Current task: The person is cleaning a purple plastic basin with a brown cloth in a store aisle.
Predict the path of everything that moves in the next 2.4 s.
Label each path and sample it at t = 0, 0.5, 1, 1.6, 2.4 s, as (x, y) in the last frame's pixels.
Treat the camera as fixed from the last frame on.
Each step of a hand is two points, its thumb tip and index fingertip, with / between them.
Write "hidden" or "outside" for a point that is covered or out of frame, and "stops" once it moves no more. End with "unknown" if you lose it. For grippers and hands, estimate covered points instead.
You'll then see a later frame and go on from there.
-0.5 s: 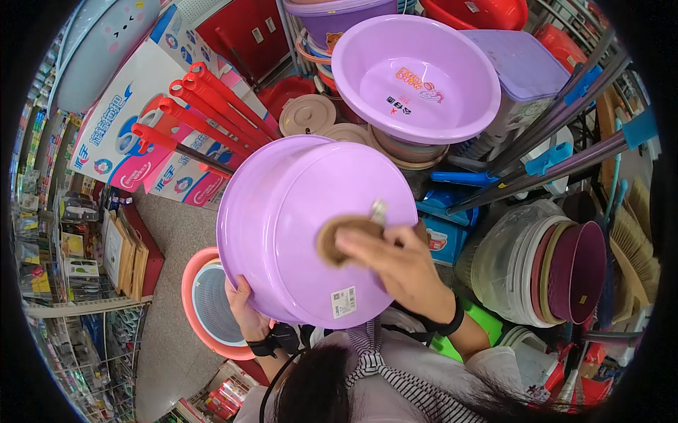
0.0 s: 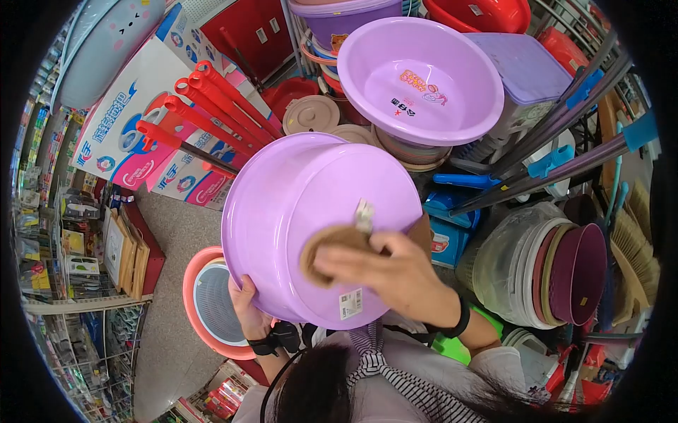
brown cloth: (334, 250) (354, 213) (344, 238) (372, 186) (392, 201)
right hand: (364, 274)/(323, 260) (377, 253)/(341, 226) (376, 256)/(344, 233) (387, 215)/(371, 180) (402, 210)/(382, 173)

